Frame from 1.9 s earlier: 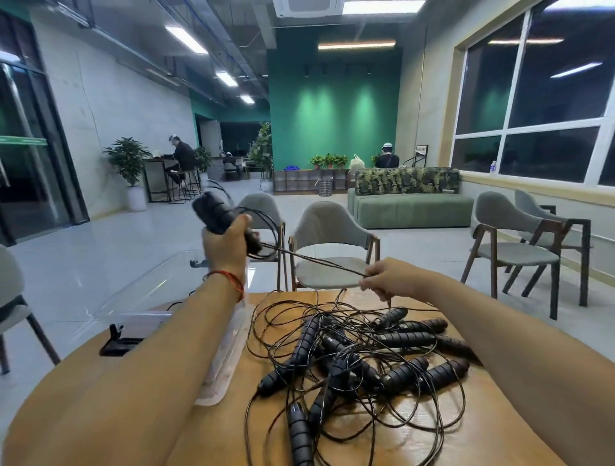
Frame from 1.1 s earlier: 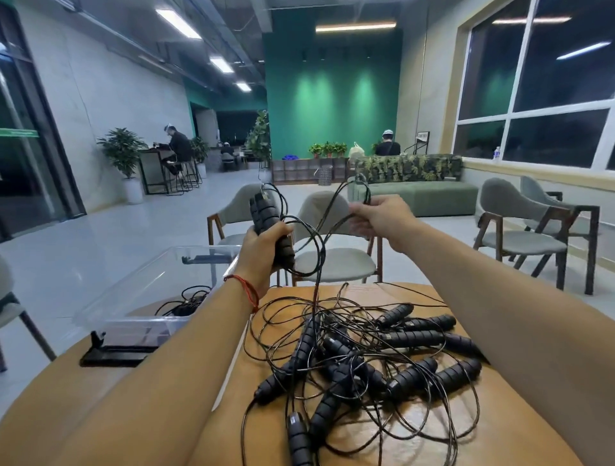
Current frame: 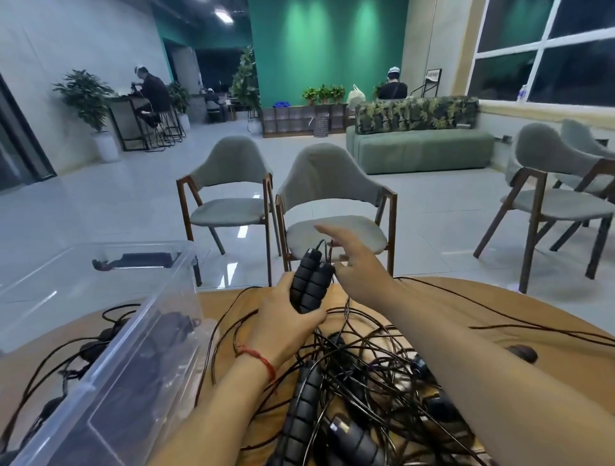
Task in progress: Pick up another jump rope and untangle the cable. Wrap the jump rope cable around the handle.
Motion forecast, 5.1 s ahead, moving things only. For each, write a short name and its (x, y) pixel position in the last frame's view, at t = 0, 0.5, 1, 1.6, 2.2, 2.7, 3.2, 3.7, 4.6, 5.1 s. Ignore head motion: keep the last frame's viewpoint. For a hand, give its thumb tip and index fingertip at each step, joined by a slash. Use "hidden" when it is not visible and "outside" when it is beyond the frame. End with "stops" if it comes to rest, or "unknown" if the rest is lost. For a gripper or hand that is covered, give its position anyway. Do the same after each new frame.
black jump rope with foam handles: (309, 284) (300, 301) (311, 280) (306, 293) (298, 304) (301, 297) (299, 304) (301, 307) (271, 297) (249, 296)
left hand: (326, 310)/(315, 291) (304, 323)/(299, 292) (270, 284)/(288, 314) (266, 284)/(284, 297) (253, 291)/(272, 289) (279, 291)/(283, 281) (288, 292)/(287, 288) (308, 322)/(296, 287) (278, 280)/(289, 278) (248, 270)/(264, 276)
right hand: (337, 266)/(315, 231) (325, 293)/(306, 272) (330, 257)/(333, 256) (317, 269)/(323, 266) (312, 278)/(314, 275) (312, 277)/(317, 275) (306, 284)/(309, 280) (297, 283)/(303, 288) (306, 285)/(307, 303) (317, 292)/(341, 304)

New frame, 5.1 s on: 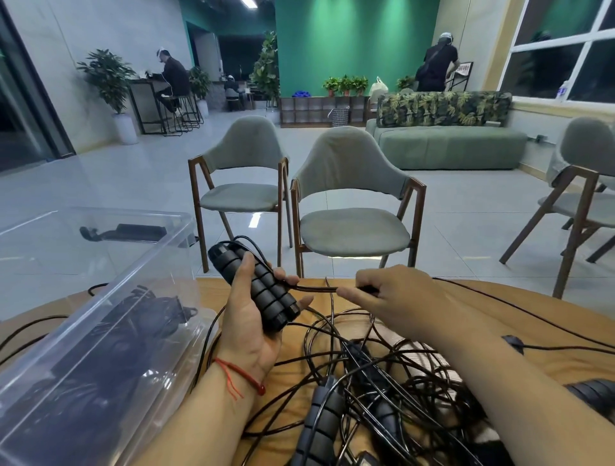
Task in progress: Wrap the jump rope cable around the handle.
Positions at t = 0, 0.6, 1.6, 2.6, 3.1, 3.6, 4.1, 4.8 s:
black jump rope with foam handles: (257, 285) (270, 290) (350, 326) (289, 292) (280, 292) (292, 289) (332, 320) (359, 343)
left hand: (257, 253)/(277, 261) (264, 251)/(283, 276) (344, 321)/(356, 332) (278, 279)/(304, 288) (273, 276)/(294, 286) (283, 273)/(291, 258) (364, 326)/(350, 307) (373, 362)/(373, 289)
right hand: (342, 287)/(370, 305) (343, 290)/(359, 295) (357, 275)/(374, 291) (320, 305)/(339, 320) (335, 311)/(356, 323) (317, 314)/(333, 316) (338, 280)/(351, 285) (359, 305)/(367, 307)

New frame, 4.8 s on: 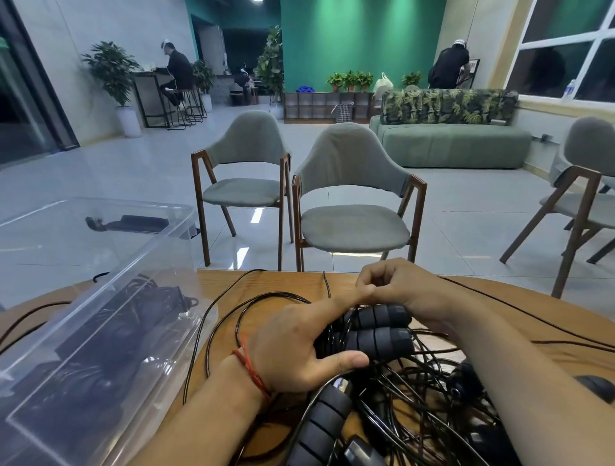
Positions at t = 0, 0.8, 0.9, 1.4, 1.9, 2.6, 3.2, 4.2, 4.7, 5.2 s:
black jump rope with foam handles: (351, 333) (288, 271) (277, 268) (265, 265) (306, 275) (326, 302) (322, 292) (287, 268) (284, 272) (307, 282)
left hand: (363, 352)/(366, 282) (274, 258)/(294, 268) (262, 253)/(283, 265) (266, 254)/(267, 256) (321, 281)/(297, 241) (334, 301)/(334, 276) (312, 289)/(324, 268) (264, 255)/(284, 262) (279, 266)/(274, 250) (326, 291)/(299, 258)
right hand: (353, 297)/(360, 299) (326, 286)/(330, 302) (330, 285)/(338, 301) (328, 290)/(340, 305) (335, 266)/(344, 286) (371, 238)/(376, 245) (353, 259)/(363, 276) (323, 276)/(333, 304) (319, 284)/(331, 308) (335, 259)/(334, 289)

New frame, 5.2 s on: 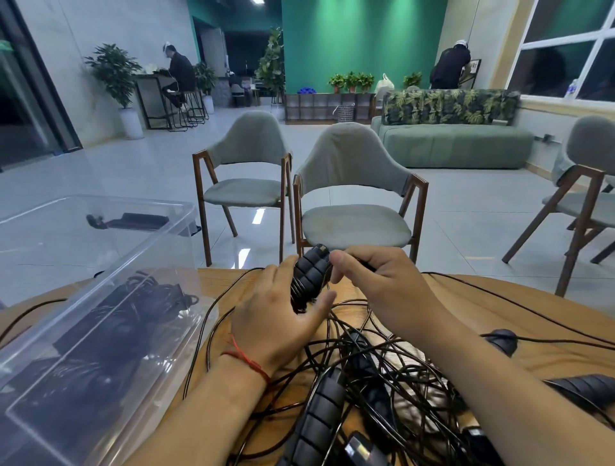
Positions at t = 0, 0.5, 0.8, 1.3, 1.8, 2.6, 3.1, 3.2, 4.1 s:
black jump rope with foam handles: (307, 279) (336, 315) (336, 324) (333, 298) (287, 272) (289, 259) (295, 268) (302, 271) (332, 318)
left hand: (327, 288)/(300, 256) (338, 310)/(344, 286) (335, 312)/(335, 268) (310, 284)/(330, 281) (268, 251)/(313, 261) (298, 258)/(291, 254) (303, 268)/(287, 253) (317, 276)/(296, 257) (350, 327)/(344, 288)
right hand: (336, 255)/(335, 285) (338, 263)/(344, 261) (342, 272)/(350, 276) (350, 275)/(349, 286) (337, 269)/(330, 258) (328, 277)/(332, 279) (325, 266)/(337, 272) (329, 262)/(339, 267) (344, 269)/(352, 281)

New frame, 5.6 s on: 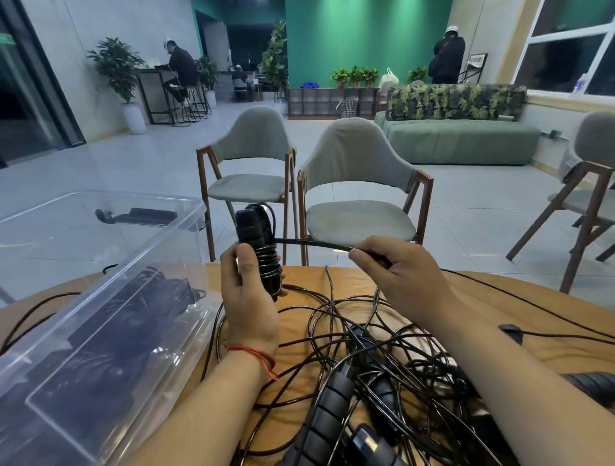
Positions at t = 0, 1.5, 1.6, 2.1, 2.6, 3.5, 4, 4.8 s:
black jump rope with foam handles: (260, 254) (330, 299) (332, 304) (337, 322) (344, 325) (303, 274) (309, 283) (302, 260)
left hand: (239, 247)/(254, 240) (348, 296)/(339, 269) (351, 302)/(339, 287) (356, 324)/(348, 307) (359, 325)/(349, 318) (284, 249)/(320, 259) (297, 254)/(335, 274) (322, 269)/(293, 233)
right hand: (355, 253)/(354, 262) (355, 266)/(330, 249) (361, 280)/(325, 272) (355, 295)/(313, 294) (357, 287)/(343, 294) (354, 268)/(354, 271) (371, 249)/(370, 257) (329, 277)/(323, 257)

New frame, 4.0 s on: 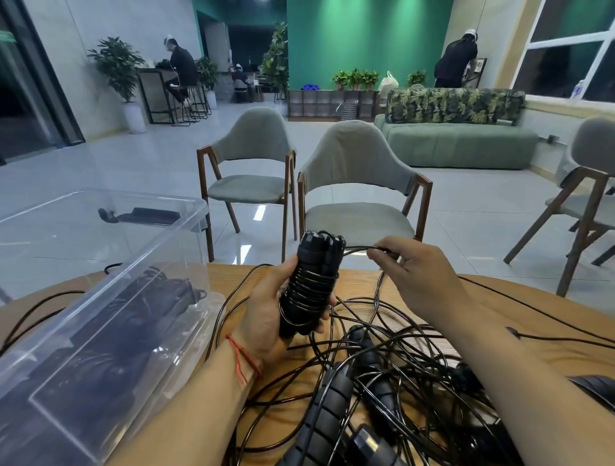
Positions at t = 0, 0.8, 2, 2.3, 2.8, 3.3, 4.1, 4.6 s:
black jump rope with foam handles: (310, 283) (304, 261) (320, 286) (317, 278) (300, 274) (303, 265) (325, 228) (154, 157)
left hand: (299, 255)/(337, 275) (323, 270)/(295, 234) (332, 290)/(335, 264) (327, 269)/(328, 257) (309, 258)/(308, 248) (290, 259)/(297, 238) (317, 227)/(319, 210) (69, 75)/(104, 89)
right hand: (373, 251)/(372, 259) (330, 278)/(325, 258) (337, 275)/(341, 228) (337, 276)/(339, 232) (352, 258)/(348, 249) (300, 298)/(309, 249) (332, 227)/(334, 201) (184, 133)/(178, 109)

